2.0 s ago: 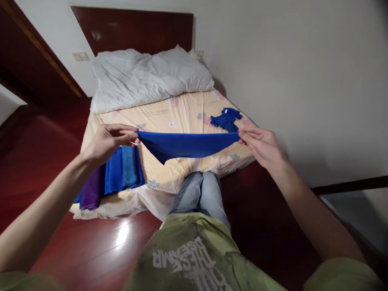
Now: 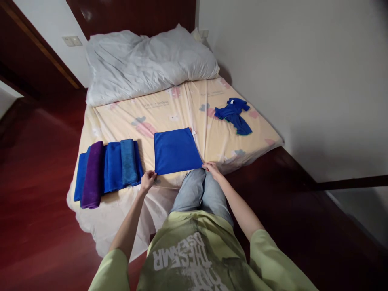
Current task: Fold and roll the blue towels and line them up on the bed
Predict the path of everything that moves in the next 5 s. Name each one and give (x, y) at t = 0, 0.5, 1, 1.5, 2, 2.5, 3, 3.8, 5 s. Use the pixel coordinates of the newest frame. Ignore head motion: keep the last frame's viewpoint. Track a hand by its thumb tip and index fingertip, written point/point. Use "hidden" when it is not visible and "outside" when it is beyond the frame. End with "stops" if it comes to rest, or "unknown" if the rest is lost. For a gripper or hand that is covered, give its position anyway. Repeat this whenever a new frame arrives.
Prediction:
left hand: (156, 173)/(155, 173) (155, 175)/(155, 176) (170, 158)/(168, 150) (167, 162)/(165, 154) (167, 162)/(165, 155) (167, 163)/(165, 154) (167, 162)/(165, 155) (163, 177)/(166, 167) (157, 169)/(162, 166)
right hand: (202, 165)/(202, 165) (203, 167)/(203, 168) (183, 154)/(183, 146) (182, 155)/(184, 147) (184, 138)/(188, 132) (184, 134)/(187, 128) (195, 180)/(194, 173) (202, 169)/(200, 163) (200, 161)/(196, 160)

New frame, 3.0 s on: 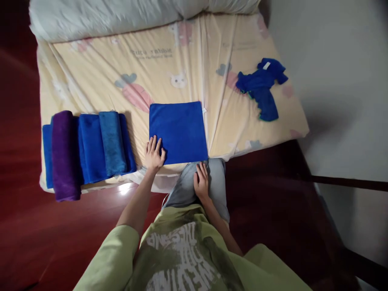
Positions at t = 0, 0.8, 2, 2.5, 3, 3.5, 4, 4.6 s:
left hand: (163, 148)/(161, 138) (158, 166)/(163, 154) (151, 156)/(157, 152) (152, 154)/(156, 150) (148, 151)/(151, 153) (149, 152)/(149, 152) (149, 156)/(148, 154) (152, 157)/(150, 153)
right hand: (196, 174)/(196, 164) (206, 161)/(205, 154) (205, 150)/(200, 148) (204, 149)/(201, 147) (205, 144)/(206, 146) (205, 146)/(207, 148) (205, 149)/(208, 147) (207, 146)/(212, 146)

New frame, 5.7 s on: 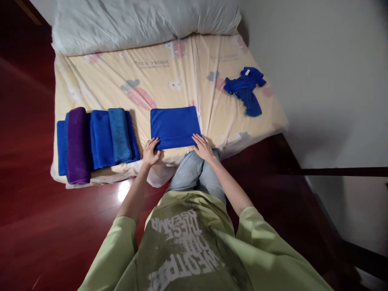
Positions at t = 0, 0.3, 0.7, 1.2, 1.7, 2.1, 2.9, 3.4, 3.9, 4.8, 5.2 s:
left hand: (160, 151)/(161, 141) (157, 149)/(158, 139) (153, 146)/(155, 140) (149, 142)/(150, 141) (151, 141)/(150, 141) (152, 141)/(150, 141) (156, 146)/(155, 136) (155, 146)/(155, 136) (153, 142)/(153, 140) (151, 142)/(148, 138) (151, 143)/(148, 139)
right hand: (194, 146)/(190, 137) (198, 144)/(193, 136) (201, 142)/(198, 137) (201, 136)/(201, 139) (199, 135)/(200, 137) (199, 135)/(201, 137) (200, 138)/(196, 135) (198, 142)/(196, 133) (200, 136)/(199, 134) (199, 133)/(200, 137) (199, 134)/(200, 137)

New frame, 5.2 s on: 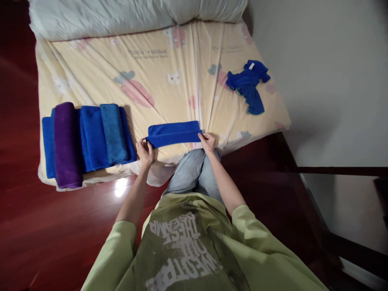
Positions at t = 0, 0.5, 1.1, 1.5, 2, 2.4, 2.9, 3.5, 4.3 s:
blue towel: (174, 134) (174, 135) (174, 134) (174, 134) (175, 136) (173, 135) (175, 134) (167, 137) (88, 145)
left hand: (148, 142)/(145, 138) (149, 143)/(148, 139) (153, 144)/(154, 138) (157, 148)/(154, 137) (149, 142)/(149, 142) (148, 141)/(145, 136) (158, 145)/(158, 139) (140, 169)/(147, 162) (90, 179)/(90, 167)
right hand: (199, 133)/(200, 136) (199, 133)/(202, 135) (199, 135)/(195, 135) (197, 142)/(195, 133) (200, 132)/(202, 137) (197, 128)/(198, 132) (195, 130)/(200, 134) (174, 119)/(181, 113) unknown

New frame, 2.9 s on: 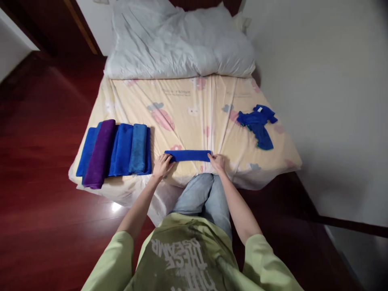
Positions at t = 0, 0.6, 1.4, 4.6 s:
blue towel: (189, 155) (174, 158) (107, 152) (115, 148)
long blue towel: (258, 118) (258, 118) (258, 118) (259, 108)
left hand: (173, 162)/(174, 157) (155, 181)/(162, 175) (111, 182)/(115, 170) (207, 155)/(207, 155)
right hand: (208, 154)/(212, 159) (192, 142)/(198, 138) unknown

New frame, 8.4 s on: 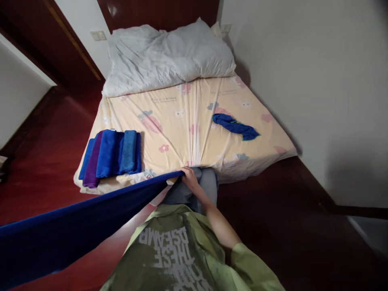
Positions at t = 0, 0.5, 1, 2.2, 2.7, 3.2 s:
long blue towel: (79, 222) (100, 175) (186, 151) (192, 131) (189, 145) (189, 146)
right hand: (183, 176)/(176, 174) (226, 156)/(225, 156) (283, 146)/(284, 145) (255, 137)/(257, 134) (245, 162)/(245, 158) (228, 163)/(224, 160)

